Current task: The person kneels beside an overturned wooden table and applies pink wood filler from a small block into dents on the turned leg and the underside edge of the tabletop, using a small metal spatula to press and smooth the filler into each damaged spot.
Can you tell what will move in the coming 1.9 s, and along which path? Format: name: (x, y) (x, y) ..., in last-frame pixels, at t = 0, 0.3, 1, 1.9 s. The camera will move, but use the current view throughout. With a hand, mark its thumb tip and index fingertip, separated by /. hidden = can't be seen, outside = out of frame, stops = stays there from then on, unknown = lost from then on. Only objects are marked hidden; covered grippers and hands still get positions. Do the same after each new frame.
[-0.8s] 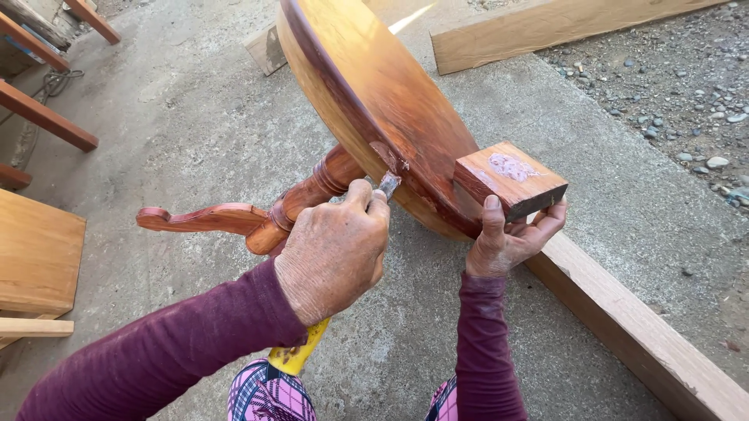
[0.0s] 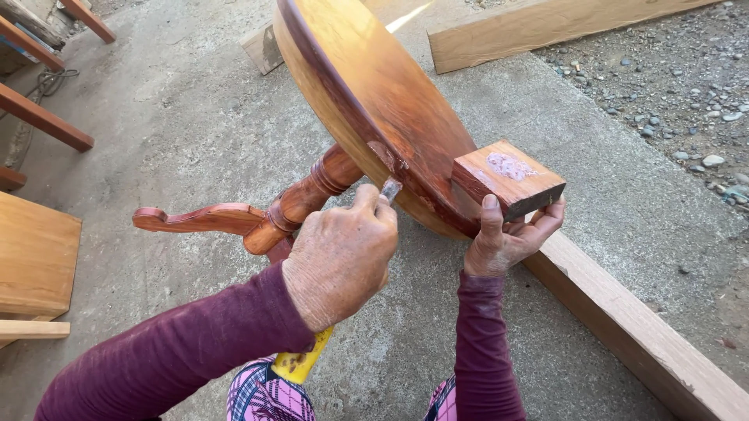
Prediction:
yellow-handled chisel: (309, 341) (320, 331) (242, 145) (225, 232)
left hand: (375, 243)/(379, 205) (381, 234)/(384, 190) (378, 182)/(401, 156) (368, 219)/(376, 194)

